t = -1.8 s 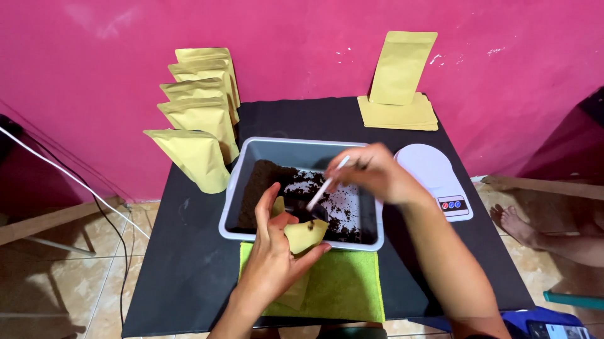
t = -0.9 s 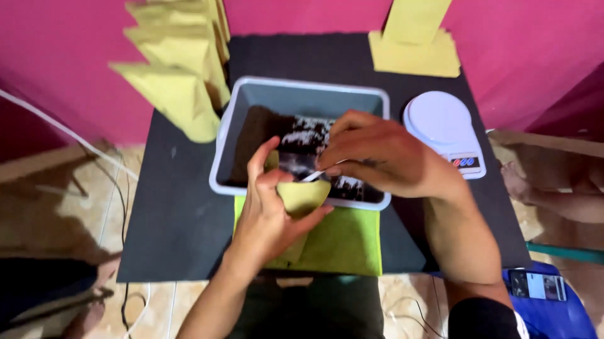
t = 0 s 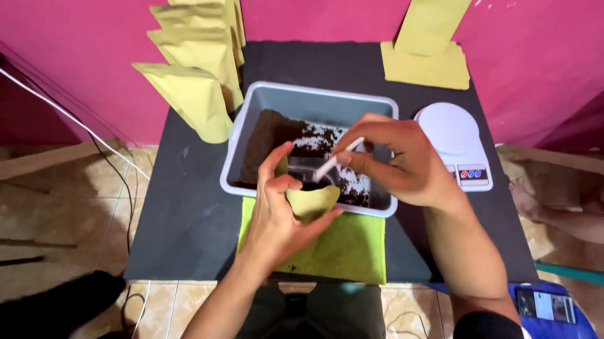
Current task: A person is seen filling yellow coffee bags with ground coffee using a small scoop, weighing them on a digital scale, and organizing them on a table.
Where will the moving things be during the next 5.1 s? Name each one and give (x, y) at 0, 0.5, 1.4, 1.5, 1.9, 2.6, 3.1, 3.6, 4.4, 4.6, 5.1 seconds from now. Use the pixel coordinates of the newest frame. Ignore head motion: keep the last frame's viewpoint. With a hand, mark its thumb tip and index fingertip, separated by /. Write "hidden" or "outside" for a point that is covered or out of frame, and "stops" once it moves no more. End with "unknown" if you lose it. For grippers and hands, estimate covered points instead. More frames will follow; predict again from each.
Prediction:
open yellow coffee pouch: (306, 207) (291, 201) (264, 195) (264, 194) (280, 196) (308, 196) (306, 200) (300, 203) (202, 210) (207, 208) (204, 204)
white plastic spoon: (327, 167) (379, 102) (312, 166) (313, 161) (342, 123) (365, 118) (317, 176) (323, 169) (355, 166) (366, 176) (385, 207)
left hand: (337, 208)/(296, 185) (318, 211)/(270, 186) (296, 201)/(241, 190) (297, 201)/(242, 190) (313, 211)/(259, 182) (336, 203)/(301, 179) (336, 204)/(299, 180) (330, 208)/(291, 184) (224, 213)/(154, 231) (223, 212)/(155, 227) (232, 216)/(158, 226)
right hand: (339, 156)/(336, 156) (403, 83)/(408, 85) (321, 155)/(317, 160) (323, 147)/(321, 153) (358, 105)/(354, 108) (392, 92)/(385, 98) (330, 173)/(318, 171) (336, 156)/(333, 154) (351, 167)/(357, 165) (366, 174)/(371, 168) (381, 182)/(396, 182)

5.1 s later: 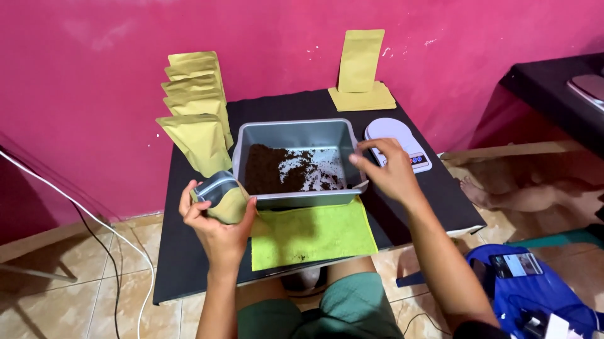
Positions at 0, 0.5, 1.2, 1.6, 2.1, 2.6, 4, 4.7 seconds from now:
open yellow coffee pouch: (228, 202) (224, 201) (204, 207) stops
left hand: (254, 198)/(207, 207) (250, 201)/(202, 201) (242, 211)/(152, 211) (262, 267)/(251, 258) (266, 275)/(256, 256) (266, 279)/(260, 259) (259, 276)/(260, 267) (255, 267)/(256, 264)
right hand: (350, 159)/(359, 158) (323, 146)/(313, 144) (322, 168)/(322, 160) (339, 246)/(339, 243) (303, 265)/(300, 248) (326, 268)/(317, 247) (324, 262)/(318, 256) (322, 258)/(316, 255)

